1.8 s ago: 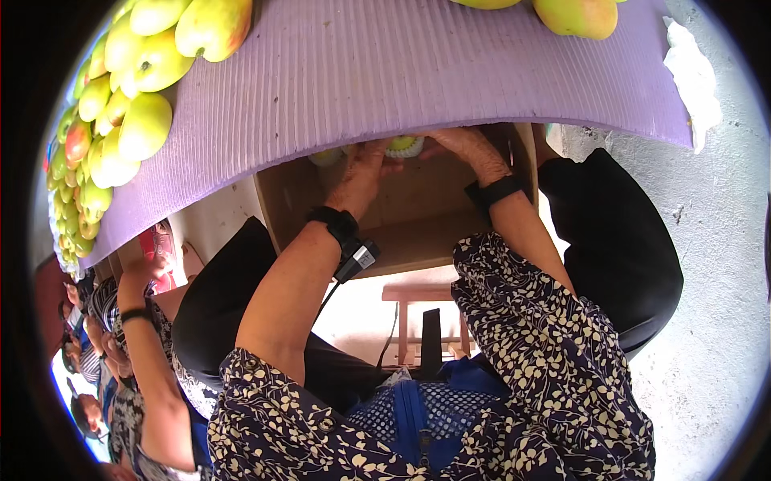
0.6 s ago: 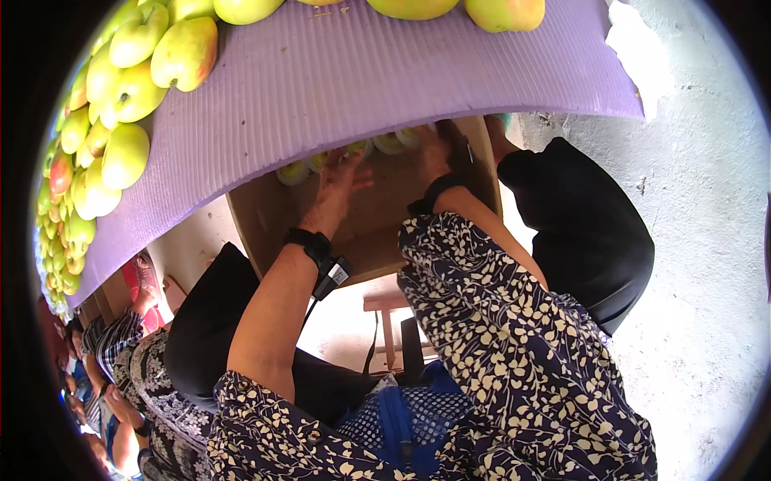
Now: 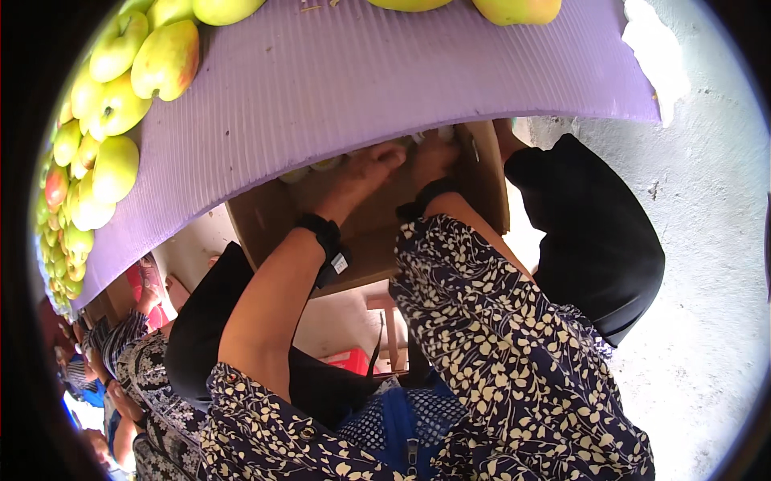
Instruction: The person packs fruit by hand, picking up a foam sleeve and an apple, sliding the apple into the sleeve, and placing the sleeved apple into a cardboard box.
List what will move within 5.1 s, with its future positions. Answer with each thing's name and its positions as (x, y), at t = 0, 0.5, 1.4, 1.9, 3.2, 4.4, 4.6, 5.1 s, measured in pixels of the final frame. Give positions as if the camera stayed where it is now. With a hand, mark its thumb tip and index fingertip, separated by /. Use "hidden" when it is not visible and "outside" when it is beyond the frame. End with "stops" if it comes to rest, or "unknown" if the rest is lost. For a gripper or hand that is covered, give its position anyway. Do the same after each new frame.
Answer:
mostly empty cardboard box: (373, 207) (373, 207) (373, 207) (373, 207) (359, 205) (416, 131) (422, 119) (434, 133)
left hand: (402, 158)/(402, 153) (376, 171)/(381, 169) (375, 165)/(380, 162) (389, 192)/(387, 187) outside (371, 421)/(375, 412) (360, 415)/(364, 405) (349, 408)/(351, 395)

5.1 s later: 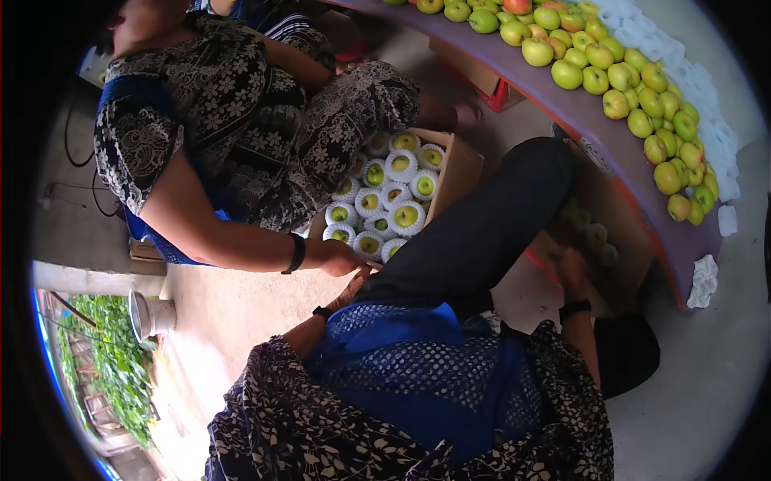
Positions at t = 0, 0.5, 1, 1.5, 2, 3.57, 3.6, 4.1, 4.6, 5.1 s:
mostly empty cardboard box: (593, 238) (601, 248) (607, 258) (607, 258) (611, 265) (593, 264) (595, 266) (590, 258) (593, 261) (623, 244)
cardboard box full of apples: (390, 201) (392, 197) (404, 193) (397, 203) (415, 173) (528, 87) stops
left hand: (378, 279)/(388, 277) (397, 269)/(409, 276) (402, 267)/(404, 261) (397, 287)/(402, 279) (442, 237)/(447, 238) (523, 89)/(530, 92) (539, 85)/(547, 87) (648, 109)/(657, 112) (673, 78)/(685, 85) (641, 151)/(645, 158)
right hand: (552, 257)/(558, 258) (558, 268)/(566, 267) (564, 278)/(573, 278) (564, 281)/(572, 283) (565, 288)/(574, 290) (567, 287)/(563, 287) (567, 287)/(563, 287) (558, 281)/(554, 282) (564, 276)/(562, 278) (584, 257)/(584, 240)

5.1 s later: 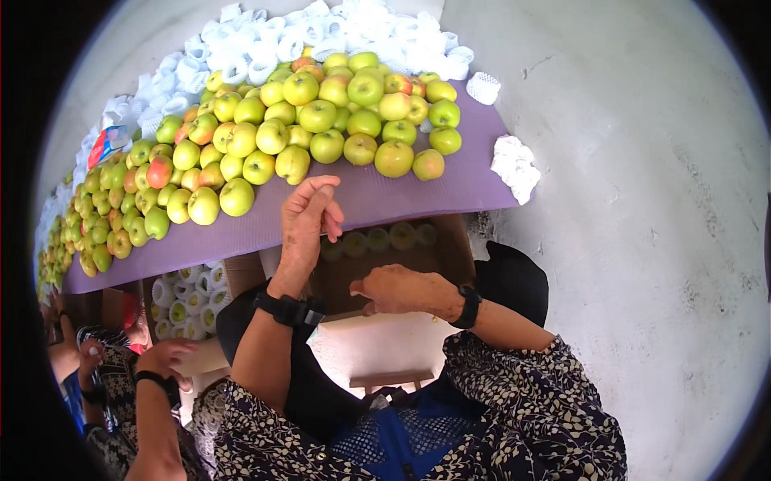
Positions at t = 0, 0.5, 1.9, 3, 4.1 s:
white foam net sleeve: (483, 88) (483, 88) (483, 88) (477, 74) (366, 193)
left hand: (329, 187)/(339, 184) (307, 180)/(317, 178) (376, 195)/(383, 205) (370, 191)/(378, 198) (352, 195)/(351, 160)
right hand: (372, 313)/(360, 294) (465, 178)/(462, 123) (467, 129)/(468, 123) (483, 85)/(485, 81) (391, 185)/(386, 175)

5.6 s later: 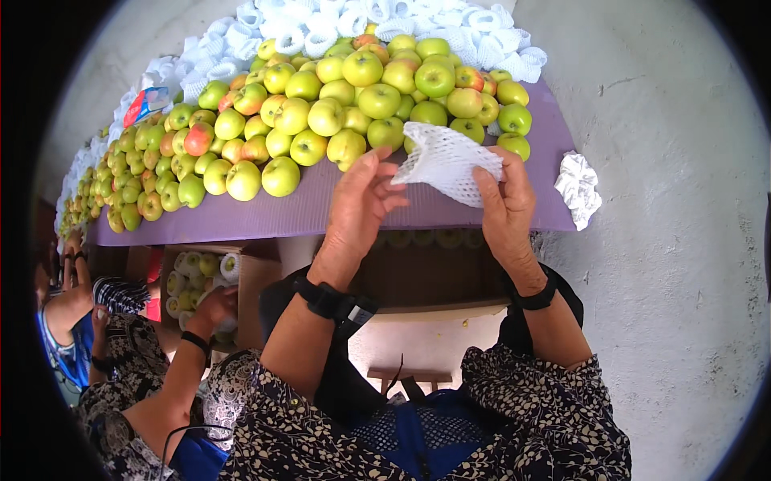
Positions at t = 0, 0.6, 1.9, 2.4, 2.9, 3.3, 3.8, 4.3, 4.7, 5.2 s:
white foam net sleeve: (446, 164) (424, 180) (418, 201) (418, 199) (420, 200) (432, 199) (400, 238) (403, 223) (424, 215) (393, 186)
left hand: (375, 166)/(388, 151) (370, 164)/(375, 147) (375, 162)/(380, 173) (370, 160)/(375, 174) (362, 163)/(371, 175) (355, 162)/(380, 152) (372, 230)/(382, 218) (378, 206)/(370, 196) (399, 200)/(395, 186) (382, 174)/(369, 167)
right hand: (475, 175)/(482, 155) (456, 184)/(456, 163) (450, 185)/(451, 177) (457, 175)/(458, 175) (467, 172)/(468, 182) (478, 162)/(468, 176) (417, 198)/(414, 220) (429, 212)/(438, 191) (480, 181)/(499, 153) (488, 179)/(505, 151)

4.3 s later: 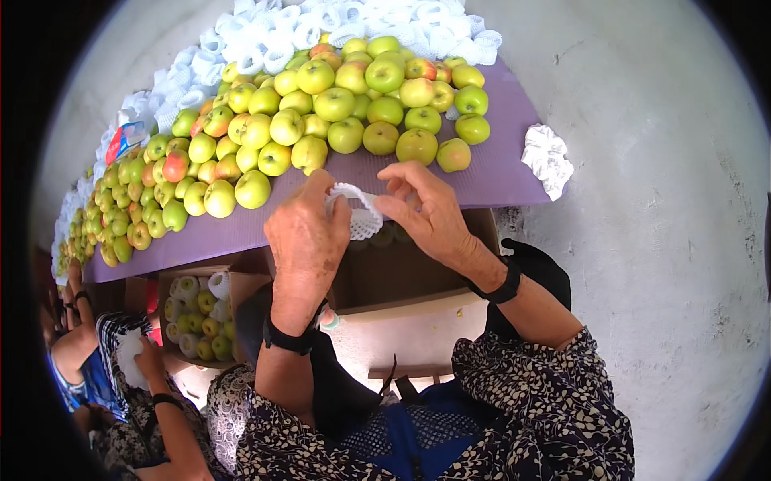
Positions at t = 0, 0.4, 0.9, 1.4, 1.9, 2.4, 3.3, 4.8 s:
white foam net sleeve: (355, 212) (377, 202) (348, 178) (368, 179) (364, 178) (369, 155) (374, 166) (393, 170)
yellow-green apple with red blush: (453, 155) (450, 153) (458, 152) (454, 135) (415, 168) (385, 192) (413, 173) (394, 173)
left hand: (337, 202)/(328, 193) (359, 194)/(353, 181) (339, 171)/(327, 167) (346, 170)/(331, 164) (352, 167)/(336, 164) (360, 156)/(346, 156) (377, 162)/(374, 165) (407, 178)/(385, 154)
right hand: (386, 200)/(393, 179) (442, 165)/(457, 135) (452, 163)/(465, 133) (476, 124)/(450, 127) (426, 190)/(417, 127) (402, 220)/(383, 161) (419, 202)/(411, 149) (409, 189)/(413, 150)

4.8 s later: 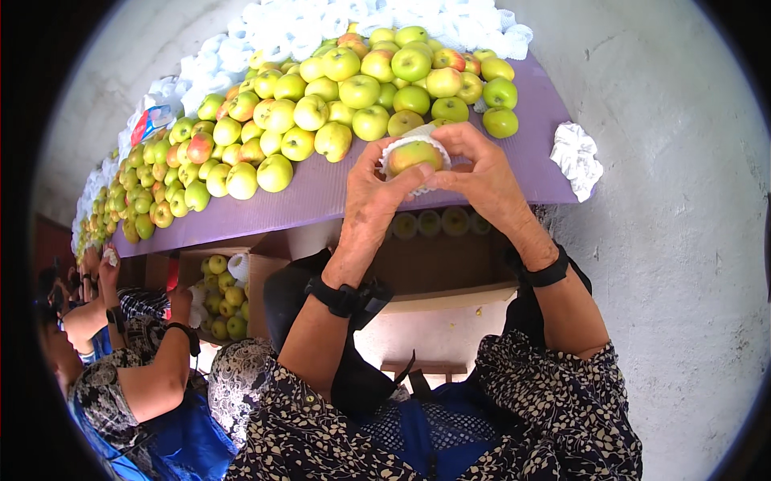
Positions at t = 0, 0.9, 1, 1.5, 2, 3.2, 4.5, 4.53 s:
white foam net sleeve: (414, 159) (419, 167) (425, 165) (423, 152) (382, 143) (374, 160) (404, 169) (402, 170)
yellow-green apple with red blush: (414, 161) (420, 169) (427, 167) (428, 162) (393, 163) (394, 175) stops
left hand: (428, 167)/(408, 143) (400, 154)/(400, 148) (404, 158)/(404, 148) (371, 147)/(421, 157) (354, 144)/(390, 137) (347, 156)/(387, 136) (345, 150)/(380, 141) (347, 150)/(379, 139)
right hand: (430, 178)/(435, 140) (428, 176)/(429, 142) (432, 172)/(429, 139) (435, 169)/(433, 132) (421, 177)/(431, 127) (392, 202)/(409, 143) (411, 188)/(424, 162) (413, 189)/(424, 166)

